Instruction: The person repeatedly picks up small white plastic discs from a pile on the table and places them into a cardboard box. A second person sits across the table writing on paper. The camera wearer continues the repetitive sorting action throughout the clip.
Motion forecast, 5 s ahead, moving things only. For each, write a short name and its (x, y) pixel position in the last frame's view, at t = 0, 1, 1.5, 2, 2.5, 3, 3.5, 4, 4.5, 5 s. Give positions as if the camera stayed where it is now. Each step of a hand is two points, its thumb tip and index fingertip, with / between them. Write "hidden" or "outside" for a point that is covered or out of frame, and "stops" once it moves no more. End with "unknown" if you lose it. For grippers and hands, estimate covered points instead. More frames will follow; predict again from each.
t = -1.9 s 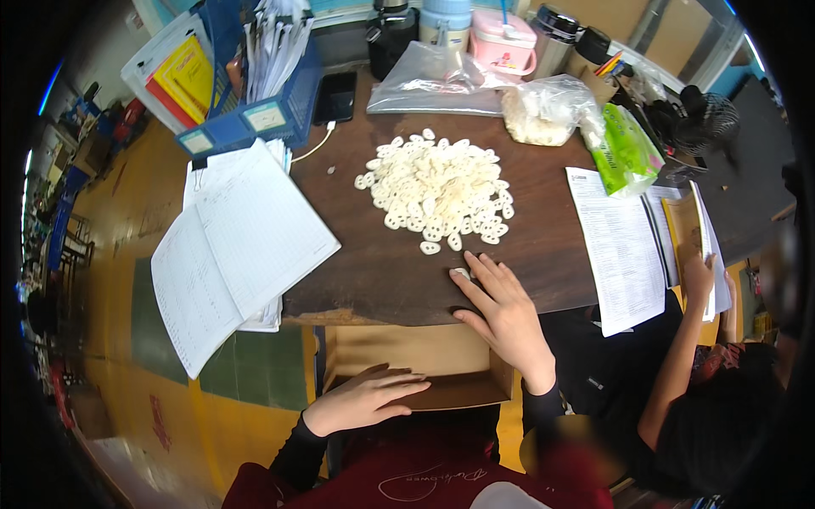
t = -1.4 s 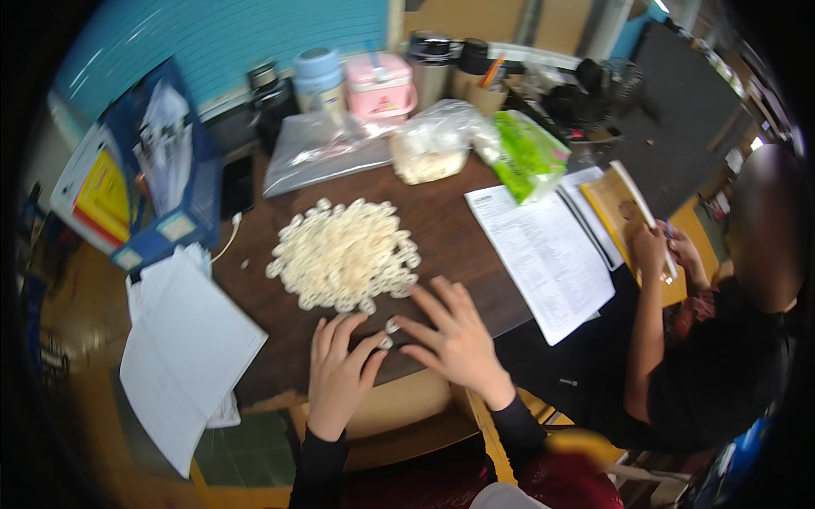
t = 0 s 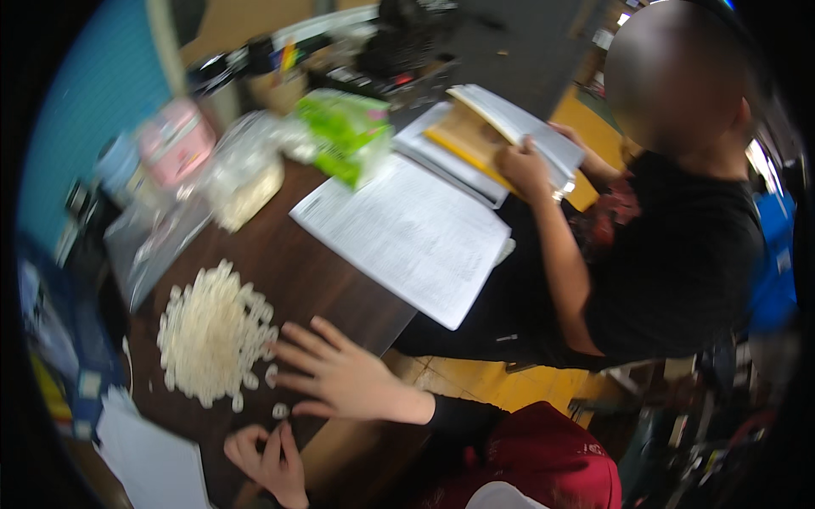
white oval plastic disc: (280, 411) (301, 415) (315, 420) (322, 473) (357, 471) (357, 471) (357, 471) (357, 471) hidden hidden
white oval plastic disc: (271, 375) (291, 401) (307, 407) (319, 456) (319, 446) stops
white oval plastic disc: hidden hidden (259, 401) (262, 397) (276, 411) (298, 436) hidden hidden hidden hidden
white oval plastic disc: hidden hidden (245, 411) (256, 414) (265, 433) (300, 459) (342, 477) stops
white oval plastic disc: hidden hidden hidden (248, 399) (247, 401) (250, 397) (255, 414) (289, 448) hidden hidden
white oval plastic disc: hidden hidden hidden hidden hidden hidden (229, 407) (231, 404) (250, 422) (293, 446)
white oval plastic disc: hidden hidden hidden hidden hidden hidden hidden hidden (242, 391) (260, 406)
left hand: (284, 428)/(280, 420) (266, 382)/(261, 355) (247, 414)/(243, 391) (243, 426)/(260, 410) (233, 427)/(238, 409) (241, 426)/(243, 404) (227, 426)/(226, 405) (224, 423)/(217, 395) (228, 426)/(228, 401) (249, 415)/(247, 389)
right hand: (297, 412)/(274, 374) (322, 419)/(294, 410) (329, 413)/(295, 392) (353, 460)/(315, 454) (303, 439)/(276, 431) (336, 467)/(307, 465) (286, 431)/(257, 421) (321, 457)/(283, 446) (286, 438)/(254, 426) (317, 449)/(286, 446)

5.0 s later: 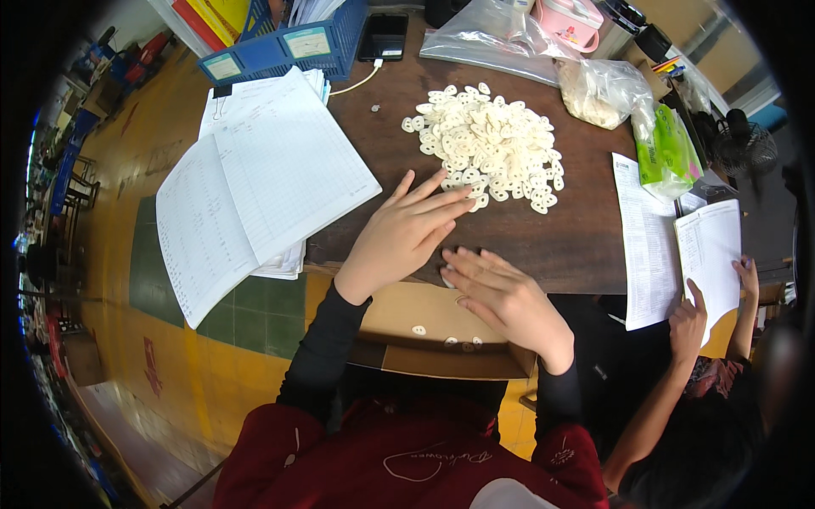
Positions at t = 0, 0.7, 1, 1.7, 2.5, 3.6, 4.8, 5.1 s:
white oval plastic disc: (469, 226) (471, 262) hidden hidden hidden hidden hidden hidden
white oval plastic disc: hidden (482, 202) (482, 202) (482, 236) hidden hidden hidden hidden
left hand: (443, 221)/(469, 203) (415, 213)/(455, 186) (432, 210)/(457, 176) (447, 216)/(449, 207) (445, 209)/(455, 189) (429, 193)/(444, 178) (494, 226)/(500, 192) (466, 252)/(481, 216)
right hand: (463, 302)/(445, 273) (486, 271)/(476, 236) (469, 323)/(452, 279) (501, 263)/(492, 231) (474, 336)/(458, 284) (498, 299)/(491, 253) (495, 338)/(486, 309) (513, 279)/(508, 249)

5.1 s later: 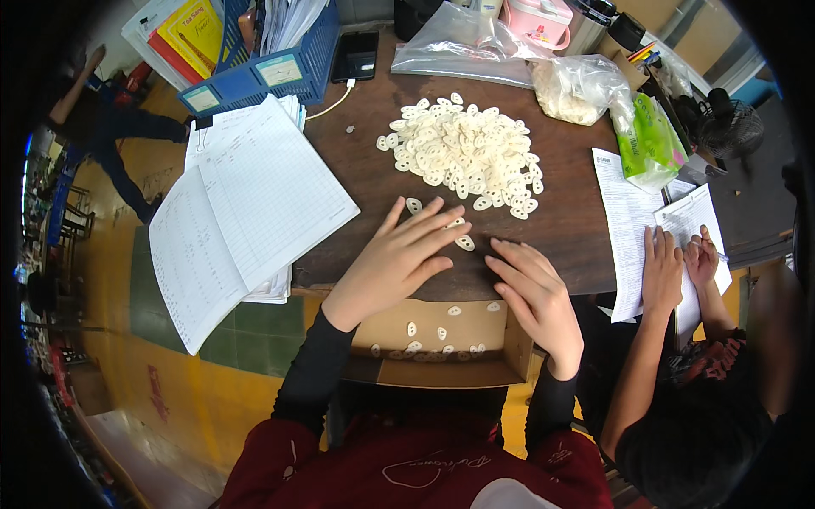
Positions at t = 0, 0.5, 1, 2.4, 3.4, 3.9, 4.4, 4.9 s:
white oval plastic disc: (455, 223) (442, 228) (449, 240) hidden hidden hidden hidden hidden
white oval plastic disc: hidden hidden hidden hidden (456, 203) (456, 203) (456, 203) (451, 229)
left hand: (449, 264)/(461, 227) (437, 251)/(441, 223) (443, 262)/(451, 227) (433, 207)/(443, 180) (423, 239)/(426, 226) (406, 222)/(429, 207) (400, 223)/(427, 206) (442, 241)/(454, 214)
right hand: (498, 287)/(490, 257) (485, 280)/(470, 248) (469, 370)/(445, 341) (442, 356)/(419, 332) (454, 260)/(443, 230) (461, 306)/(437, 272) (445, 290)/(429, 257) (473, 303)/(456, 273)

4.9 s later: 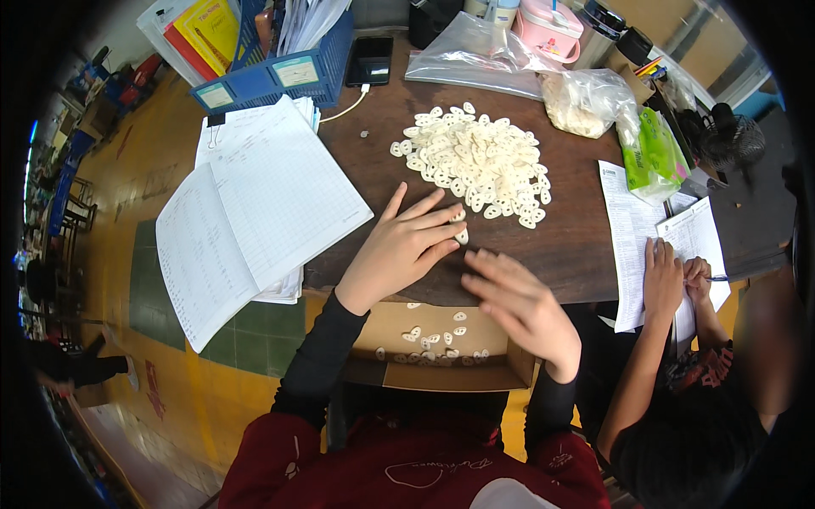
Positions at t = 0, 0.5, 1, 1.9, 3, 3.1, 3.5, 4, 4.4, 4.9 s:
white oval plastic disc: (461, 235) (439, 292) hidden hidden hidden hidden hidden hidden hidden hidden
white oval plastic disc: hidden hidden hidden hidden (493, 216) (493, 216) (495, 220) (499, 229) (493, 261) hidden
left hand: (451, 247)/(463, 221) (459, 226)/(464, 182) (443, 221)/(453, 204) (454, 231)/(455, 214) (438, 220)/(442, 211) (441, 217)/(446, 207) (483, 254)/(492, 215) (453, 259)/(466, 219) (451, 262)/(457, 231) (445, 261)/(450, 238)
right hand: (481, 309)/(465, 279) (457, 336)/(439, 296) (480, 264)/(472, 226) (476, 284)/(465, 242) (459, 287)/(448, 255) (459, 307)/(447, 275) (498, 352)/(485, 322) (477, 286)/(466, 258) (501, 273)/(493, 240) (483, 341)/(469, 299)

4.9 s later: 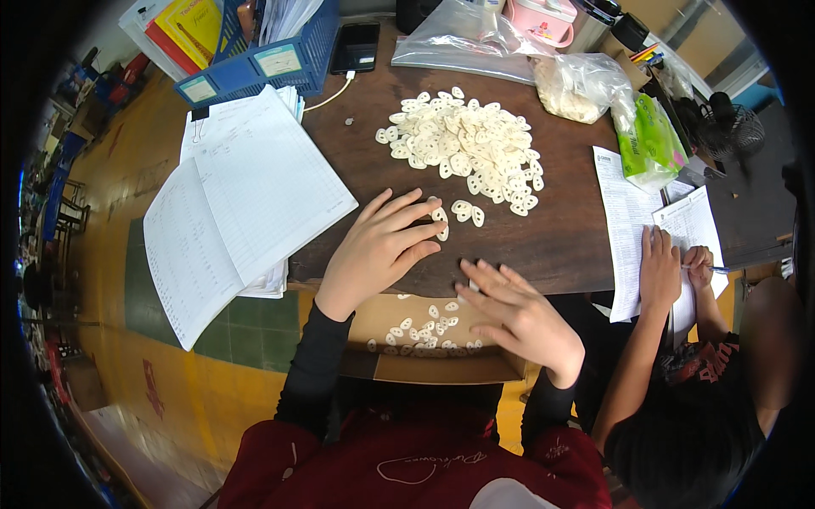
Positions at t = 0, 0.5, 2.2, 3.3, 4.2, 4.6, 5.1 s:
white oval plastic disc: (442, 230) (440, 229) (440, 235) (447, 250) hidden hidden hidden
white oval plastic disc: hidden hidden hidden (447, 199) (447, 199) (447, 199) (456, 213)
left hand: (435, 250)/(440, 226) (452, 245)/(459, 207) (421, 222)/(430, 215) (429, 242)/(438, 193) (428, 239)/(437, 223) (416, 209)/(426, 181) (436, 250)/(446, 217)
right hand: (475, 332)/(459, 289) (476, 251)/(471, 214) (457, 357)/(430, 318) (464, 274)/(454, 237) (464, 329)/(447, 301) (434, 296)/(418, 259) (466, 295)/(451, 255)

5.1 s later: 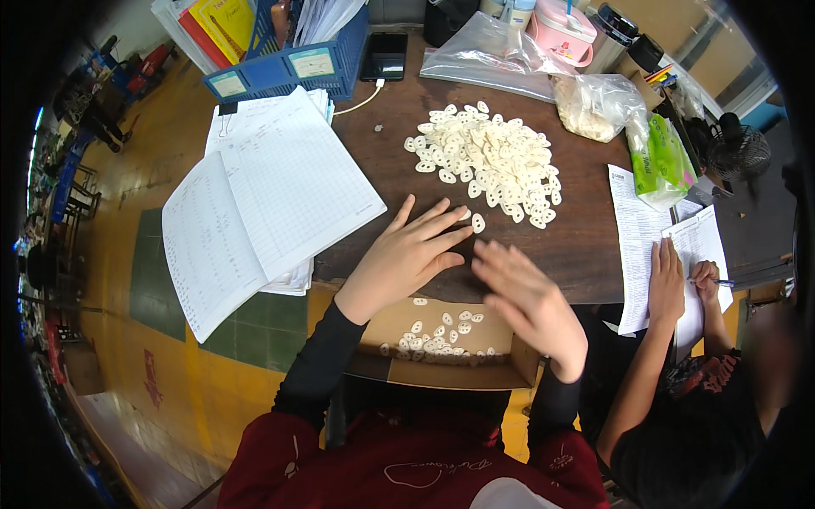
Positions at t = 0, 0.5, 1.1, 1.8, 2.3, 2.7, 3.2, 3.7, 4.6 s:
white oval plastic disc: (478, 223) (439, 301) hidden hidden hidden hidden hidden hidden hidden
white oval plastic disc: hidden hidden (462, 225) (445, 225) hidden hidden hidden hidden hidden
white oval plastic disc: hidden hidden hidden hidden (438, 209) (451, 225) hidden hidden hidden
white oval plastic disc: hidden hidden hidden hidden hidden hidden hidden (461, 233) (441, 245)
left hand: (456, 257)/(467, 226) (467, 216)/(470, 177) (448, 268)/(454, 229) (441, 234)/(439, 206) (457, 221)/(456, 173) (443, 244)/(453, 199) (469, 206)/(463, 166) (452, 250)/(463, 225) (446, 207)/(449, 171)
right hand: (484, 302)/(473, 262) (461, 343)/(446, 312) (481, 267)/(472, 233) (453, 268)/(447, 228) (480, 336)/(466, 301) (474, 280)/(469, 235) (457, 360)/(442, 319) (481, 263)/(475, 224) (451, 290)/(441, 250)

